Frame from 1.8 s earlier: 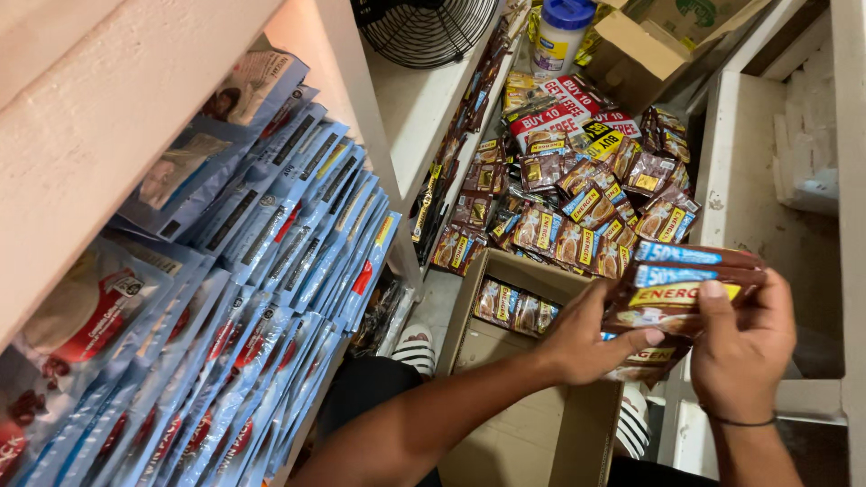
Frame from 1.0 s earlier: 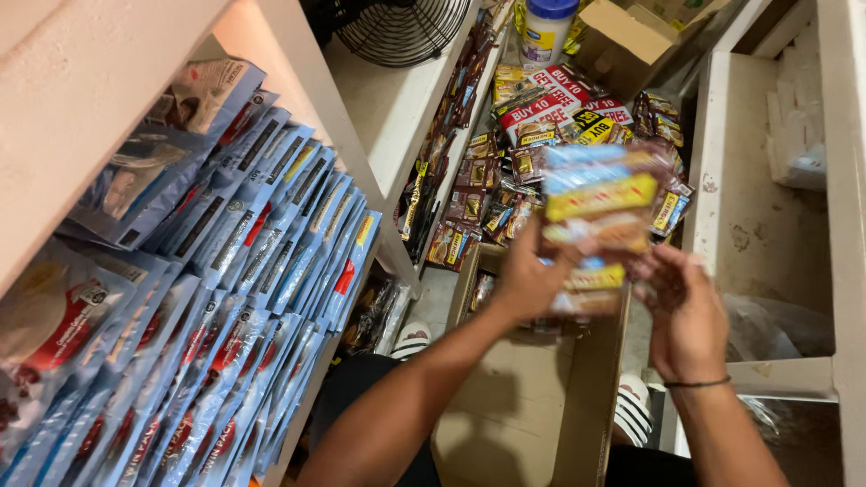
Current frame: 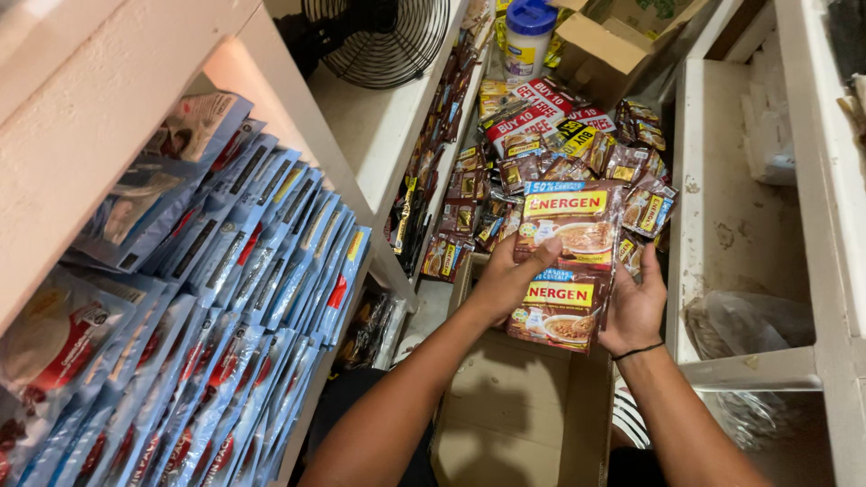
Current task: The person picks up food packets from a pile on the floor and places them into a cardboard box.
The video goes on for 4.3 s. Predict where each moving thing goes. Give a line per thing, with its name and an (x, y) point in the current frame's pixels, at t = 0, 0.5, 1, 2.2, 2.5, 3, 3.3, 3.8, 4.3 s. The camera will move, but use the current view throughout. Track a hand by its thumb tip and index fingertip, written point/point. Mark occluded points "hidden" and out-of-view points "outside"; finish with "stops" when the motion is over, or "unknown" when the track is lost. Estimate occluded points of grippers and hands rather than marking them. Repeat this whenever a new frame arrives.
folded bundle of brown Energen sachets: (566, 265) (568, 264) (550, 268) (603, 269) (599, 263) (574, 293) (550, 333) (521, 341) (516, 350)
left hand: (556, 244)/(561, 239) (571, 254)/(529, 234) (545, 233)/(542, 221) (550, 261)/(550, 240) (556, 258)/(545, 235) (545, 292)/(531, 283) (533, 338)/(509, 320) (507, 337)/(486, 332) (502, 343)/(474, 332)
right hand: (652, 246)/(579, 239) (581, 273)/(576, 242) (573, 282)/(570, 252) (652, 262)/(640, 251) (651, 261)/(639, 253) (601, 286)/(616, 294) (565, 331)/(579, 335) (536, 337)/(542, 340) (535, 350)/(544, 352)

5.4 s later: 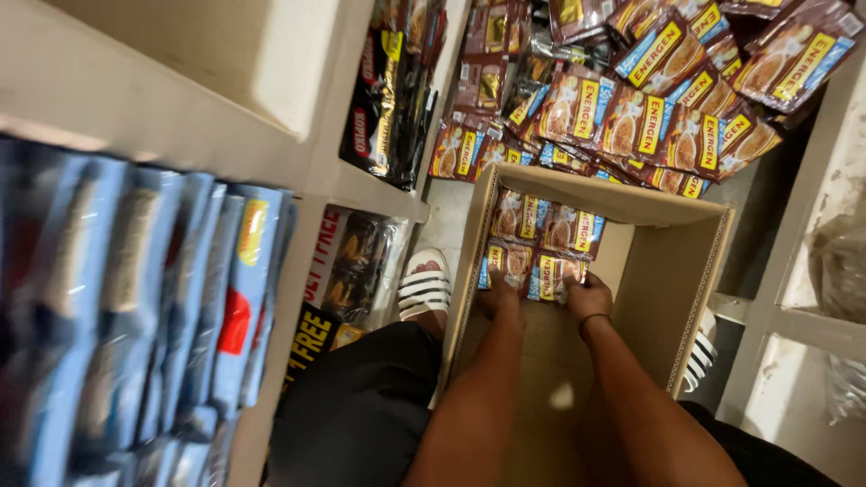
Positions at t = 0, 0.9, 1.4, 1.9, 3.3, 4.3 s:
folded bundle of brown Energen sachets: (533, 272) (521, 296) stops
long strip of brown Energen sachets: (629, 122) (629, 122) (626, 131) (686, 115) (621, 325) (638, 257)
left hand: (518, 287)/(500, 299) (566, 155)/(565, 140) (574, 94)/(580, 78) (678, 83)/(656, 79) (603, 298)/(637, 246) (534, 130)/(640, 130)
right hand: (567, 278)/(572, 275) (598, 402)/(602, 367) (580, 372)/(584, 349) (602, 409)/(607, 354) (743, 243)/(702, 225) (770, 255)/(652, 215)

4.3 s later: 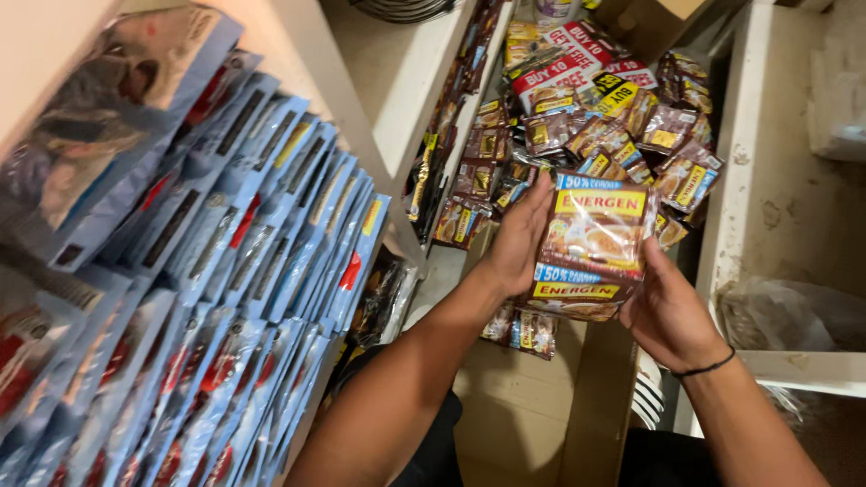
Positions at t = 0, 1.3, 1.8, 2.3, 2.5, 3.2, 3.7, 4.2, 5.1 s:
long strip of brown Energen sachets: (593, 248) (599, 265) (562, 269) (571, 247) (581, 256) (617, 270) (583, 280) (544, 272) (619, 294)
left hand: (541, 175)/(593, 184) (545, 199)/(592, 246) (536, 186)/(557, 191) (541, 202)/(557, 191) (548, 222)/(572, 207) (565, 264)/(608, 255) (529, 178)/(573, 199) (519, 187)/(536, 183) (593, 290)/(615, 279)
right hand: (650, 236)/(600, 226) (633, 265)/(624, 239) (582, 316)/(571, 282) (617, 255)/(593, 244) (672, 228)/(600, 229) (658, 240)/(645, 207) (622, 284)/(617, 224) (568, 279)/(551, 261) (774, 225)/(681, 202)

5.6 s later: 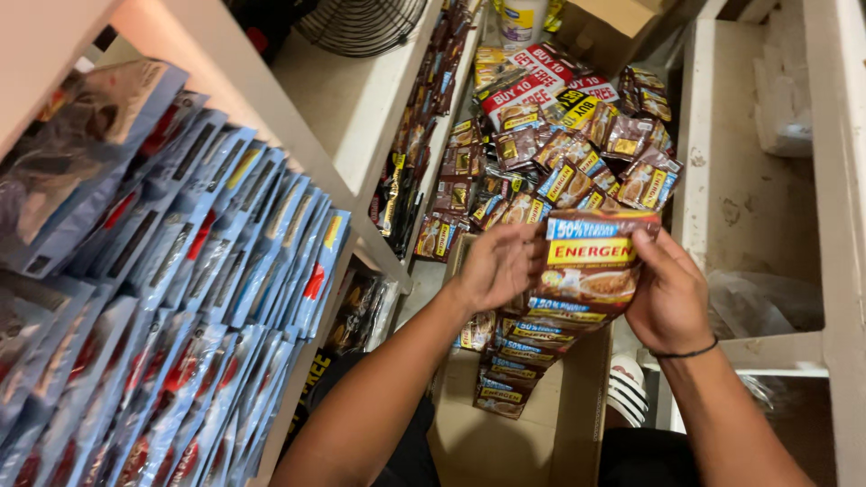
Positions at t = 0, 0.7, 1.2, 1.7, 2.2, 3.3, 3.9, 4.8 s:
long strip of brown Energen sachets: (575, 291) (533, 258) (585, 261) (529, 262) (533, 282) (535, 269) (629, 242) (642, 271)
left hand: (521, 220)/(566, 223) (506, 192)/(525, 186) (560, 254)/(575, 247) (497, 189)/(512, 181) (518, 200)/(517, 195) (540, 217)/(530, 197) (572, 306)/(573, 280) (595, 304)/(609, 322)
right hand: (643, 232)/(614, 211) (602, 228)/(538, 232) (676, 205)/(619, 193) (567, 270)/(560, 256) (590, 248)/(601, 238) (551, 258)/(548, 242) (677, 199)/(696, 173) (762, 202)/(771, 170)

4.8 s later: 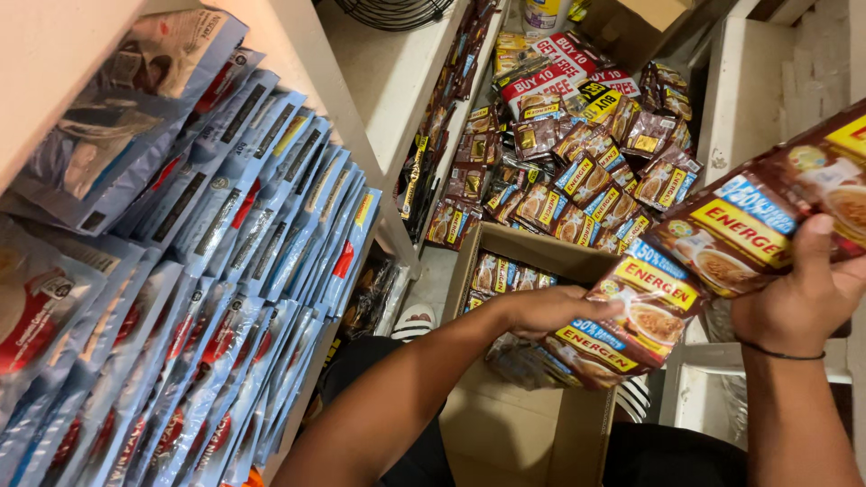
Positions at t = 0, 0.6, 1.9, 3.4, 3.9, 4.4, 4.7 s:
long strip of brown Energen sachets: (670, 277) (603, 295) (692, 268) (594, 244) (628, 268) (649, 279) (641, 266)
left hand: (614, 307)/(623, 325) (581, 215)/(626, 259) (532, 246)/(569, 270) (585, 217)/(598, 198) (590, 215)/(608, 202) (599, 236)/(620, 217) (574, 193)/(620, 199)
right hand: (816, 217)/(827, 184) (646, 277)/(635, 255) (811, 268)/(758, 219) (613, 252)/(625, 219) (667, 242)/(652, 223) (730, 252)/(688, 228) (675, 243)/(673, 229)

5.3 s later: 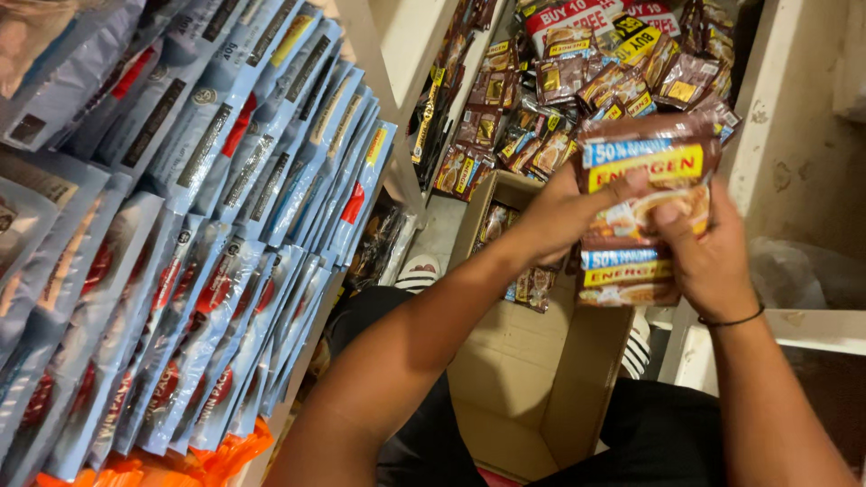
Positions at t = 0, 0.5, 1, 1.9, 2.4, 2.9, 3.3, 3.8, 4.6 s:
long strip of brown Energen sachets: (641, 210) (616, 222) (551, 268) (492, 355) (487, 350) (483, 343) (479, 338) (479, 338) hidden
left hand: (636, 178)/(647, 161) (626, 176)/(627, 161) (567, 223)/(564, 207) (543, 249)/(540, 220) (555, 262)/(552, 240) (561, 265)/(558, 242) (547, 259)/(548, 246) (580, 189)/(576, 179) (551, 184)/(569, 154)
right hand: (657, 202)/(665, 166) (627, 218)/(628, 192) (564, 260)/(562, 242) (490, 336)/(493, 318) (471, 324)/(471, 316) (465, 323)/(470, 316) (538, 329)/(530, 300) (513, 359)/(505, 333) (491, 352)/(489, 344)

